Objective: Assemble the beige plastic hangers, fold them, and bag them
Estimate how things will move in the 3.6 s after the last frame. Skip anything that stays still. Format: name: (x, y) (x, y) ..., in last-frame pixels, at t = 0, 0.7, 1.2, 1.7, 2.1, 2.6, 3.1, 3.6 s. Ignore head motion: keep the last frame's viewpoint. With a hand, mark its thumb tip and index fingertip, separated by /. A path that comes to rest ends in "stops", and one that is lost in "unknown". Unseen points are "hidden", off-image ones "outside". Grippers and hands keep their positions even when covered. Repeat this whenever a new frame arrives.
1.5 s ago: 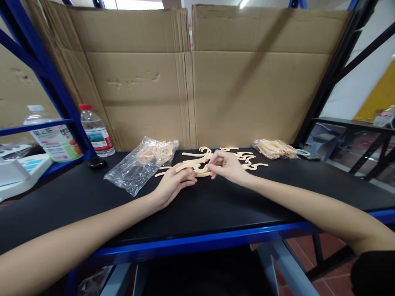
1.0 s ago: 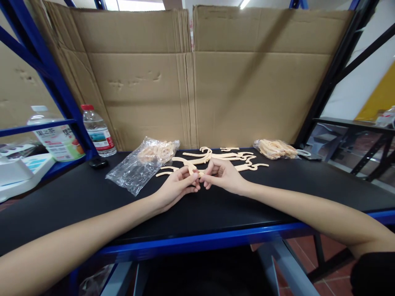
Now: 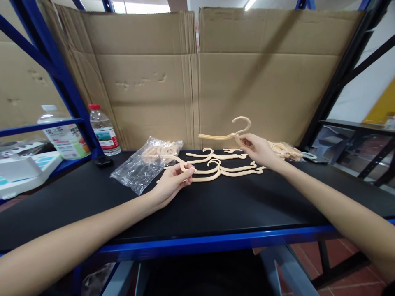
beige plastic hanger body: (236, 136) (238, 156) (237, 156) (237, 157) (236, 158) (233, 161) (232, 153) (227, 173)
beige hanger end piece: (181, 163) (180, 163) (180, 162) (180, 162) (180, 162) (178, 163) (171, 163) (174, 180)
left hand: (195, 170)/(193, 171) (194, 174)/(187, 172) (192, 175)/(188, 173) (190, 173)/(187, 172) (190, 173)/(187, 173) (190, 175)/(184, 173) (191, 171)/(185, 170) (210, 218)/(220, 214)
right hand: (241, 148)/(238, 144) (238, 164)/(239, 171) (238, 163)/(239, 170) (237, 162)/(237, 168) (236, 164)/(238, 172) (234, 166)/(240, 175) (235, 159)/(238, 165) (230, 180)/(232, 182)

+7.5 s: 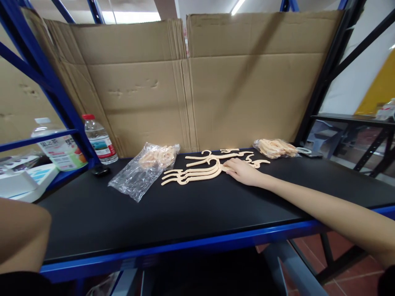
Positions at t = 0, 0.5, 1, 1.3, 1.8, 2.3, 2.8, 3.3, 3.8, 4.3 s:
beige plastic hanger body: (209, 159) (209, 159) (209, 159) (209, 159) (209, 159) (209, 159) (209, 157) (212, 147) (237, 148) (236, 159)
beige hanger end piece: (230, 150) (230, 150) (230, 150) (226, 150) (223, 149) (200, 155) (185, 169) (183, 166) (176, 162) (182, 163)
right hand: (227, 170)/(223, 169) (226, 170)/(223, 167) (234, 149)/(229, 151) (226, 152)/(224, 153) (222, 151)/(220, 150) (212, 154)/(211, 154) (215, 154)/(214, 155) (220, 150)/(217, 151) (234, 157)/(230, 155) (233, 162)/(231, 168)

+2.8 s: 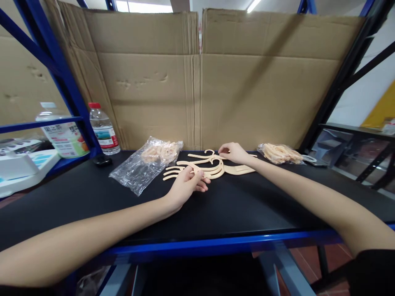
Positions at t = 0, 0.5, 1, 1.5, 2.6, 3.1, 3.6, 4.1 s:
beige plastic hanger body: (213, 157) (217, 147) (244, 150) (243, 161) (241, 164) (232, 169) (226, 173) (227, 171)
beige hanger end piece: (192, 167) (190, 164) (183, 159) (189, 160) (185, 168) (182, 184) (174, 179) (174, 175)
left hand: (207, 171)/(202, 176) (210, 174)/(205, 174) (203, 168)/(198, 169) (203, 170)/(196, 170) (199, 172)/(191, 170) (218, 211)/(217, 214) (211, 199)/(217, 191) (200, 181)/(206, 171)
right hand: (219, 155)/(219, 155) (224, 150)/(221, 151) (240, 159)/(236, 157) (239, 164)/(236, 170) (237, 165)/(237, 168) (231, 167)/(231, 167) (229, 181)/(226, 165) (232, 173)/(229, 170)

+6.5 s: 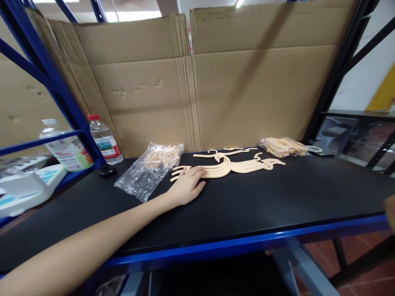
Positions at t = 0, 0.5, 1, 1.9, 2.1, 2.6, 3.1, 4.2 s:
beige plastic hanger body: (216, 155) (216, 155) (216, 155) (216, 155) (216, 155) (216, 155) (215, 154) (242, 157)
beige hanger end piece: (233, 149) (233, 149) (233, 149) (224, 144) (214, 143) (196, 169) (190, 167) (182, 171)
left hand: (202, 182)/(206, 173) (203, 182)/(206, 173) (202, 182)/(206, 172) (202, 182)/(208, 173) (209, 182)/(213, 174) (209, 172)/(205, 179) (207, 172)/(201, 175) (202, 176)/(197, 175)

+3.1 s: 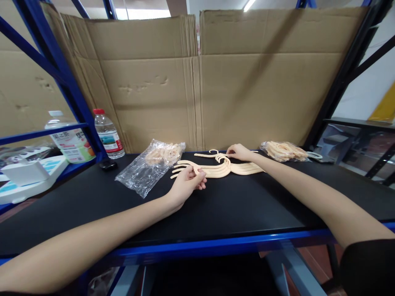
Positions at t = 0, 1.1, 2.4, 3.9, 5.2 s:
beige plastic hanger body: (231, 169) (231, 169) (231, 169) (231, 169) (227, 162)
beige plastic hanger body: (217, 155) (244, 159) (251, 161) (233, 175) (227, 164)
beige hanger end piece: (178, 172) (178, 172) (178, 172) (178, 172) (185, 163)
beige hanger end piece: (177, 175) (177, 175) (177, 175) (177, 175) (184, 165)
beige hanger end piece: (193, 166) (185, 169) (190, 168) (186, 182) (184, 168)
left hand: (209, 172)/(203, 174) (204, 175)/(199, 174) (204, 180)/(199, 180) (219, 222)/(230, 216) (210, 183)/(209, 170)
right hand: (228, 156)/(227, 157) (245, 166)/(252, 175) (249, 168)/(256, 177) (236, 175)/(237, 177) (233, 167)/(231, 165)

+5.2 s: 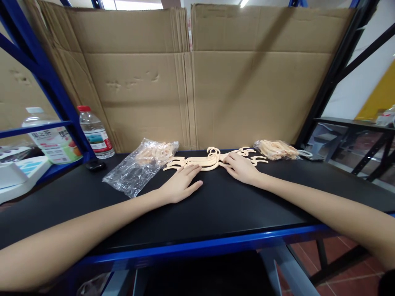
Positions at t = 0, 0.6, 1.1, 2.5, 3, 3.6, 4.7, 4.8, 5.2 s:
clear plastic bag of beige parts: (143, 164) (143, 164) (143, 164) (143, 164) (143, 164) (138, 159) (159, 147) (158, 149) (156, 149)
left hand: (203, 183)/(202, 169) (203, 187)/(208, 181) (203, 187)/(208, 182) (203, 188)/(208, 182) (202, 188)/(208, 182) (155, 161)/(156, 157) (173, 159)/(174, 149) (175, 162)/(175, 149) (187, 169)/(190, 163)
right hand: (226, 166)/(225, 164) (228, 167)/(228, 169) (228, 168)/(228, 169) (229, 169)/(228, 171) (229, 170)/(228, 171) (228, 170)/(228, 171) (228, 169)/(227, 170) (228, 169)/(227, 171) (241, 160)/(239, 162)

